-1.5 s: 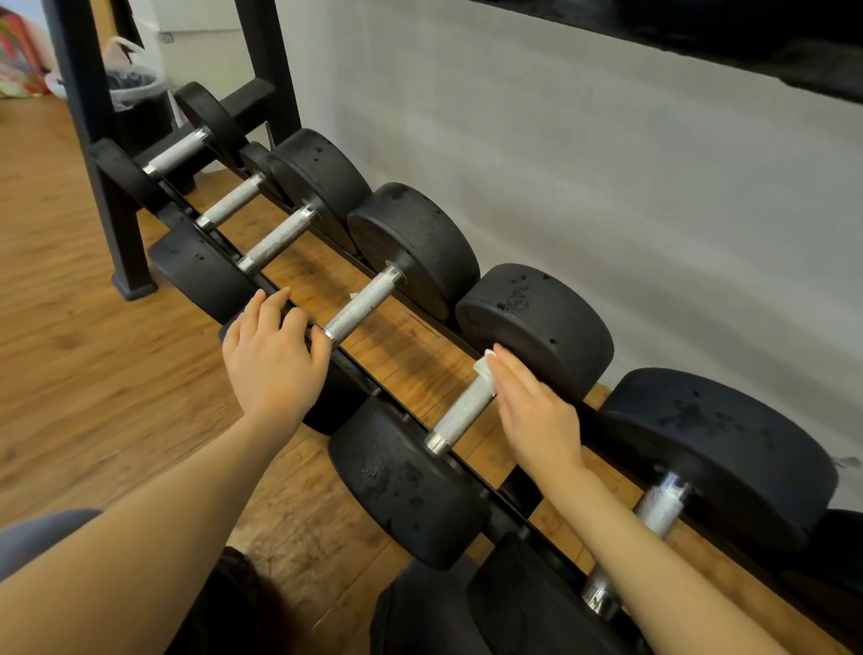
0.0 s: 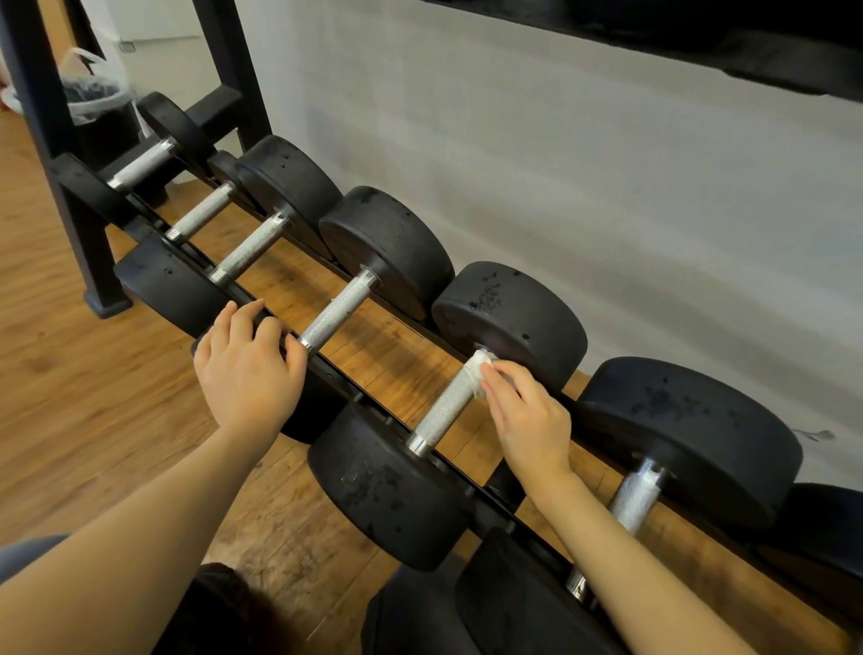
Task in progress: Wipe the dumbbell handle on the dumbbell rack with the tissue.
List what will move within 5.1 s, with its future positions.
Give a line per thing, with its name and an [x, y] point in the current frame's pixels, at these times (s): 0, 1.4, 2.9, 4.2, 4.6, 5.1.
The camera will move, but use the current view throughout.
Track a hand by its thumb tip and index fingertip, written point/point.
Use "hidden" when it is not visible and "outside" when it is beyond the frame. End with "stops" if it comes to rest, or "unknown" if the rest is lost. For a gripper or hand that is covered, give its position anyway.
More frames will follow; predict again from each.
small white tissue: [477, 373] [477, 374] [458, 382] [461, 382] [458, 390] [468, 383]
left hand: [282, 334]/[280, 333] [282, 334]/[281, 333] [287, 338]/[281, 332] [283, 349]/[251, 315] stops
right hand: [490, 385]/[493, 363] [489, 400]/[492, 373] [460, 397]/[462, 395] [467, 405]/[468, 381] [465, 408]/[464, 385] [476, 400]/[473, 377]

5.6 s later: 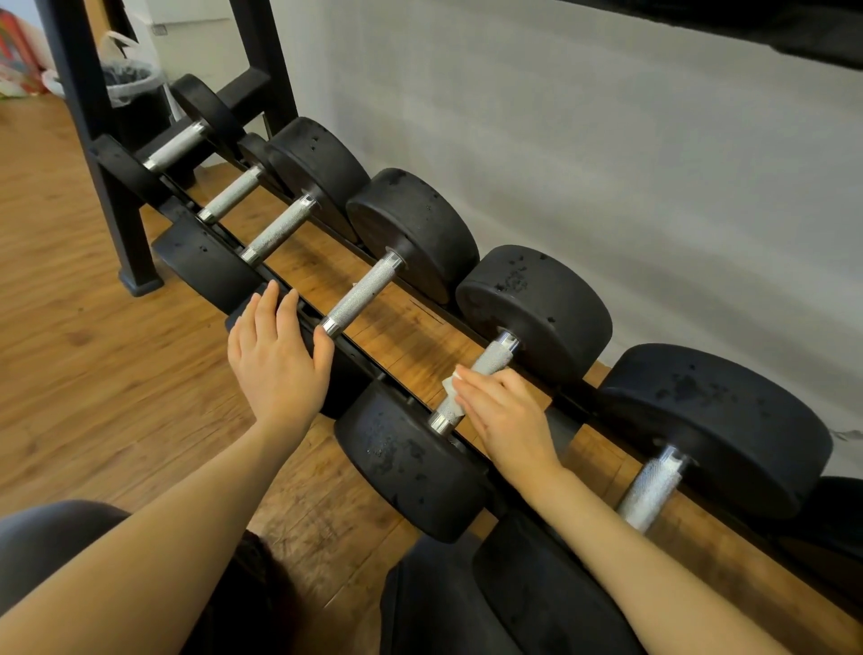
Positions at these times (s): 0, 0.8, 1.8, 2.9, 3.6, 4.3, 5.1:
small white tissue: [453, 390] [456, 382] [467, 375] [473, 379] [474, 386] [469, 394] [443, 415]
right hand: [466, 404]/[459, 376] [460, 382]/[455, 368] [474, 389]/[468, 366] [483, 395]/[480, 376] [484, 401]/[480, 384] [476, 404]/[471, 389] [454, 423]/[448, 407]

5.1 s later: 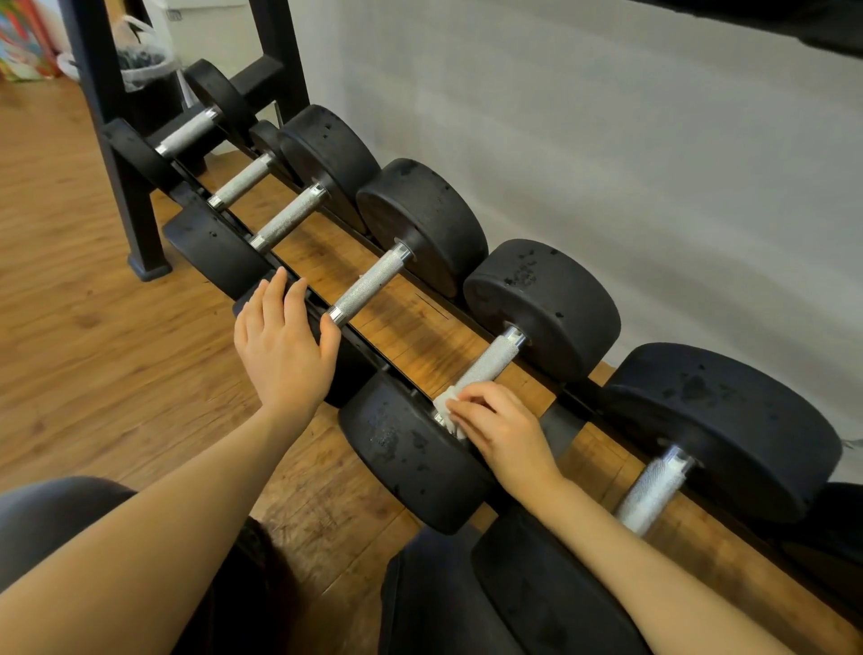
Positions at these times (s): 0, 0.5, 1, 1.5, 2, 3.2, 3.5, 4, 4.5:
small white tissue: [446, 408] [453, 406] [443, 405] [441, 406] [450, 396] [451, 397] [450, 395] [530, 276] [502, 263]
right hand: [458, 416]/[452, 400] [463, 413]/[457, 397] [454, 409]/[445, 395] [456, 421]/[440, 397] [458, 408]/[449, 387] [462, 407]/[449, 380] [457, 405]/[447, 381] [539, 289]/[542, 263] [506, 274]/[501, 254]

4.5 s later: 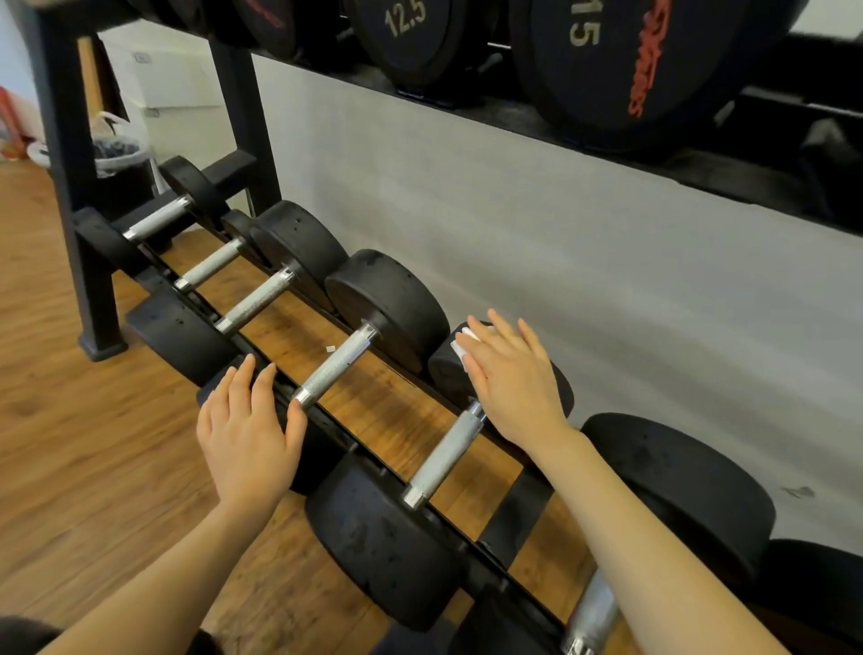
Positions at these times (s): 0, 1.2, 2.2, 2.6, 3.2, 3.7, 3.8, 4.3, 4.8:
small white tissue: [462, 343] [499, 378] [366, 553] [346, 549] [373, 479] [340, 359] [335, 355] [330, 363] [330, 362]
left hand: [290, 399]/[261, 372] [289, 397]/[263, 368] [294, 399]/[264, 367] [294, 401]/[265, 369] [281, 395]/[262, 359] [270, 365]/[251, 348] [268, 364]/[254, 351] [265, 364]/[258, 352] [264, 371]/[257, 353]
right hand: [467, 353]/[461, 334] [496, 401]/[505, 362] [391, 596]/[356, 527] [362, 585]/[334, 518] [387, 493]/[368, 453] [340, 376]/[338, 344] [334, 374]/[332, 342] [344, 382]/[337, 348] [345, 387]/[336, 350]

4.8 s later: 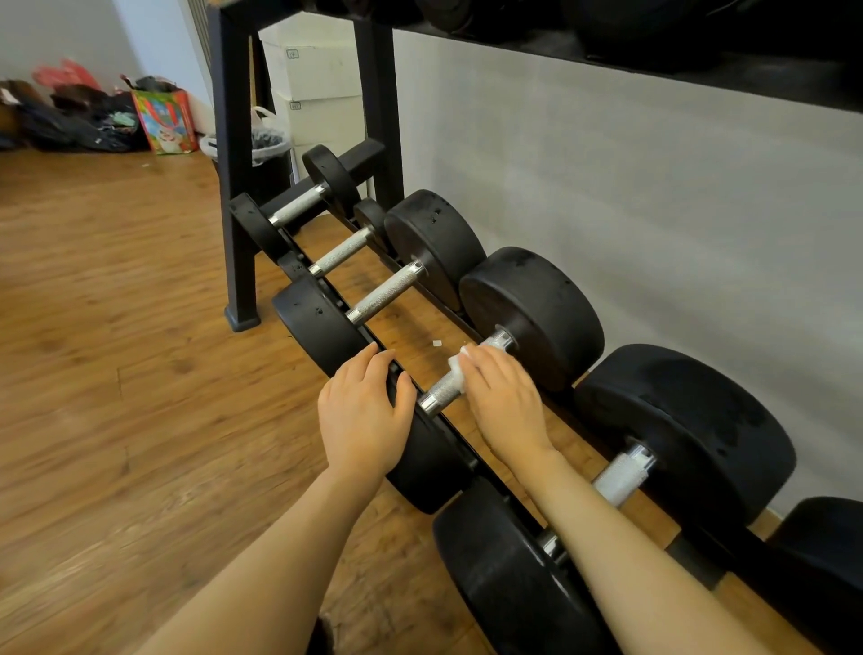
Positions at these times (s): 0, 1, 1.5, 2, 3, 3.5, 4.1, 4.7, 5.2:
small white tissue: [458, 367] [468, 359] [481, 348] [478, 353] [478, 360] [464, 361] [464, 358] [459, 368] [450, 372]
right hand: [472, 397]/[466, 355] [454, 378]/[474, 341] [484, 394]/[492, 342] [478, 413]/[492, 348] [473, 423]/[490, 349] [475, 396]/[474, 345] [455, 392]/[470, 345] [458, 388]/[460, 353] [467, 383]/[455, 361]

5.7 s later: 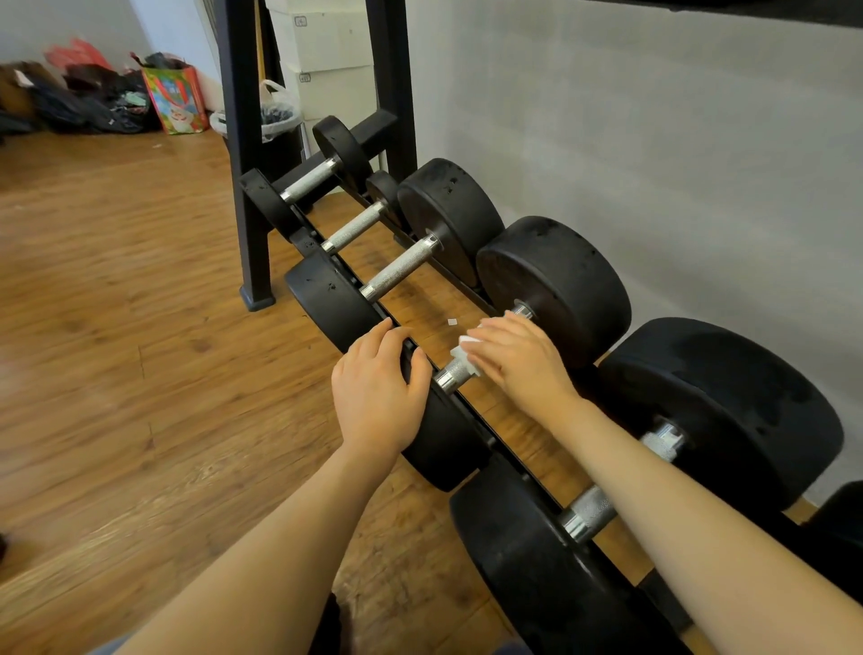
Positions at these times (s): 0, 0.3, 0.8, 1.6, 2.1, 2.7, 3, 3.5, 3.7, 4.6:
small white tissue: [465, 352] [469, 348] [476, 340] [458, 359] [477, 347] [483, 347] [486, 345] [487, 350] [479, 355] [480, 355]
right hand: [474, 357]/[465, 343] [481, 357]/[471, 339] [488, 357]/[483, 330] [476, 383]/[462, 349] [491, 361]/[487, 331] [488, 354]/[481, 348] [493, 354]/[488, 343] [493, 363]/[492, 347] [486, 370]/[484, 353] [488, 369]/[484, 351]

